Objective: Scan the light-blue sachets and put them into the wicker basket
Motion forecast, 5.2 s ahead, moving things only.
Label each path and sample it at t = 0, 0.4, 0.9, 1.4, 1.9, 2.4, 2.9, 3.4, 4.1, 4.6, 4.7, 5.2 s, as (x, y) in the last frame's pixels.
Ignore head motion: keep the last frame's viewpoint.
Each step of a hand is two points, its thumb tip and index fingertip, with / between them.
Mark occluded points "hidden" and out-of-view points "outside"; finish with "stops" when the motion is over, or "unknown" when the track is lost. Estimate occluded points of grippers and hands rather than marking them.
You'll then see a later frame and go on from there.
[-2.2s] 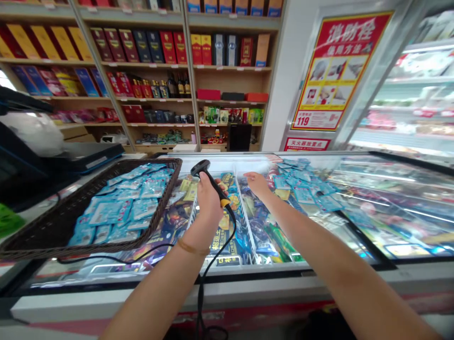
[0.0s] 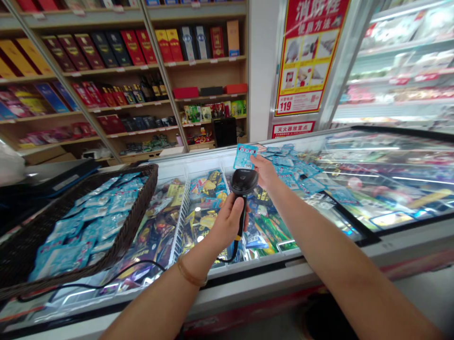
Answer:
black and yellow barcode scanner: (242, 196) (241, 197) (149, 191) (99, 210) (192, 184) (212, 193) (216, 195) (233, 199) (237, 199) (211, 195) (194, 191) (93, 210)
light-blue sachet: (245, 157) (245, 158) (208, 174) hidden hidden hidden hidden hidden hidden hidden hidden hidden
light-blue sachet: hidden hidden hidden hidden hidden hidden hidden (258, 161) (249, 159) (243, 175) (234, 177) (133, 170)
left hand: (245, 196)/(245, 205) (244, 195)/(244, 205) (133, 173)/(154, 186) (74, 198)/(106, 203) (181, 170)/(194, 179) (205, 179)/(215, 188) (210, 181)/(218, 192) (230, 187)/(240, 197) (238, 191)/(244, 202) (206, 179)/(215, 192) (185, 175)/(197, 187) (62, 197)/(98, 202)
right hand: (246, 152)/(251, 158) (246, 152)/(246, 156) (206, 168)/(211, 170) (153, 166)/(156, 163) (238, 172)/(234, 168) (250, 183)/(258, 171) (254, 186)/(261, 179) (260, 158)/(258, 158) (249, 155)/(246, 156) (244, 170)/(246, 171) (237, 173)/(239, 171) (138, 165)/(134, 163)

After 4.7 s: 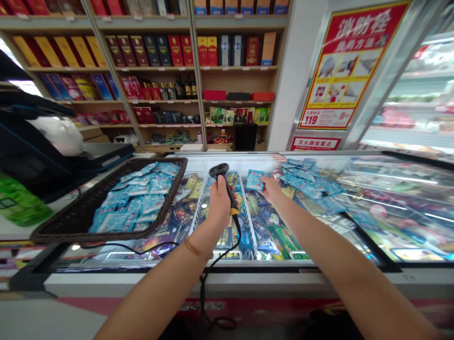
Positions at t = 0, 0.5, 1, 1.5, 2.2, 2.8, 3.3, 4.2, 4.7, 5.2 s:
black and yellow barcode scanner: (226, 186) (148, 187) (168, 186) (229, 188) (237, 196) (254, 198) (264, 202) (197, 183) (109, 192) (162, 183)
light-blue sachet: (255, 180) (171, 159) hidden hidden hidden hidden hidden hidden hidden hidden
light-blue sachet: hidden hidden hidden hidden hidden (274, 176) (276, 168) (233, 170) hidden hidden
left hand: (221, 171)/(228, 184) (130, 172)/(151, 181) (153, 173)/(170, 182) (223, 176)/(231, 185) (232, 182)/(238, 195) (256, 191)/(255, 199) (268, 198)/(265, 210) (186, 168)/(199, 180) (88, 181)/(111, 185) (146, 172)/(164, 177)
right hand: (259, 177)/(262, 176) (175, 156)/(173, 154) (195, 163)/(195, 160) (279, 181)/(282, 172) (268, 190)/(270, 185) (273, 171)/(270, 171) (277, 162)/(273, 163) (235, 167)/(236, 167) (154, 167)/(158, 165) (209, 170)/(208, 167)

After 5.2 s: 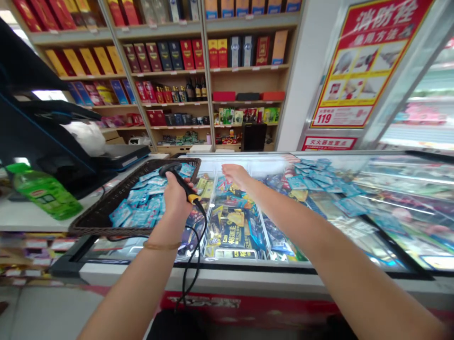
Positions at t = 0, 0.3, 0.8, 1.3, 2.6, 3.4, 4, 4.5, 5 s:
black and yellow barcode scanner: (181, 182) (230, 180) (259, 195) (265, 194) (286, 199) (170, 181) (195, 180) (251, 188) (255, 193)
light-blue sachet: hidden hidden hidden (278, 182) (290, 167) (193, 160) hidden hidden hidden
left hand: (166, 171)/(182, 177) (220, 170)/(233, 176) (255, 181)/(262, 192) (263, 182)/(267, 194) (293, 194)/(287, 202) (156, 167)/(173, 177) (185, 168)/(198, 177) (245, 176)/(253, 185) (253, 179)/(256, 190)
right hand: (223, 170)/(221, 167) (269, 179)/(263, 174) (280, 184)/(283, 180) (277, 186)/(282, 178) (290, 166)/(291, 170) (195, 158)/(195, 155) (218, 165)/(216, 160) (302, 187)/(309, 178) unknown

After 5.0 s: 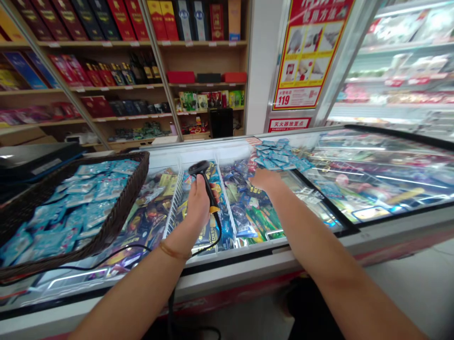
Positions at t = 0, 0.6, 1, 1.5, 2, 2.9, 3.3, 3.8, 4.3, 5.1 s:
black and yellow barcode scanner: (206, 184) (204, 186) (207, 188) (212, 187) (228, 190) (232, 191) (197, 176) (80, 176) (91, 179) (207, 180)
light-blue sachet: hidden (243, 193) (238, 194) (244, 164) (248, 152) (246, 149) (235, 161) (136, 153) hidden hidden
left hand: (201, 169)/(208, 181) (199, 171)/(208, 185) (201, 172)/(209, 185) (208, 172)/(215, 185) (227, 183)/(233, 195) (233, 187)/(236, 198) (198, 165)/(203, 177) (48, 154)/(83, 170) (63, 165)/(97, 173) (203, 165)/(209, 176)

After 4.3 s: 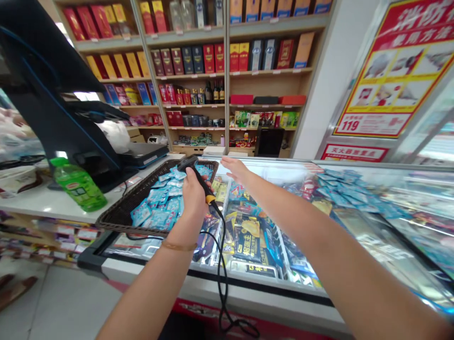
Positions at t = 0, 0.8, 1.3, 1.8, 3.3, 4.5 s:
black and yellow barcode scanner: (199, 178) (281, 200) (285, 202) (292, 205) (299, 204) (184, 187)
left hand: (188, 166)/(202, 175) (282, 186)/(281, 196) (289, 189)/(284, 200) (296, 195)/(291, 204) (306, 194)/(299, 206) (171, 173)/(186, 182)
right hand: (221, 163)/(218, 158) (318, 204)/(322, 199) (309, 197)/(319, 193) unknown

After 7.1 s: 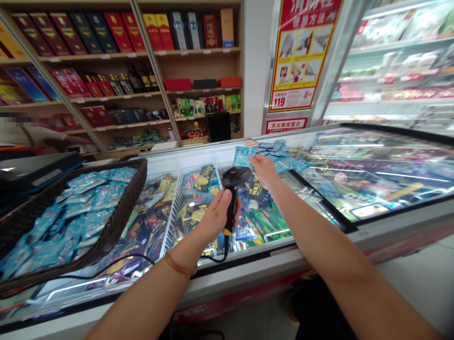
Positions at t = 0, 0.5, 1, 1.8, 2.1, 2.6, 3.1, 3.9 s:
black and yellow barcode scanner: (233, 195) (235, 195) (179, 182) (35, 214) (107, 191) (203, 182) (199, 187) (207, 193)
light-blue sachet: (245, 157) (245, 157) (219, 171) hidden hidden hidden hidden hidden
light-blue sachet: (326, 189) (326, 189) (326, 189) hidden hidden hidden hidden (211, 167)
left hand: (232, 189)/(238, 197) (234, 189)/(238, 201) (171, 166)/(185, 180) outside/(35, 206) (84, 180)/(110, 184) (192, 170)/(205, 177) (190, 174)/(202, 182) (205, 178)/(211, 193)
right hand: (246, 155)/(255, 164) (246, 154)/(255, 165) (218, 163)/(223, 170) (104, 167)/(102, 162) (167, 168)/(166, 164) (288, 169)/(292, 169) unknown

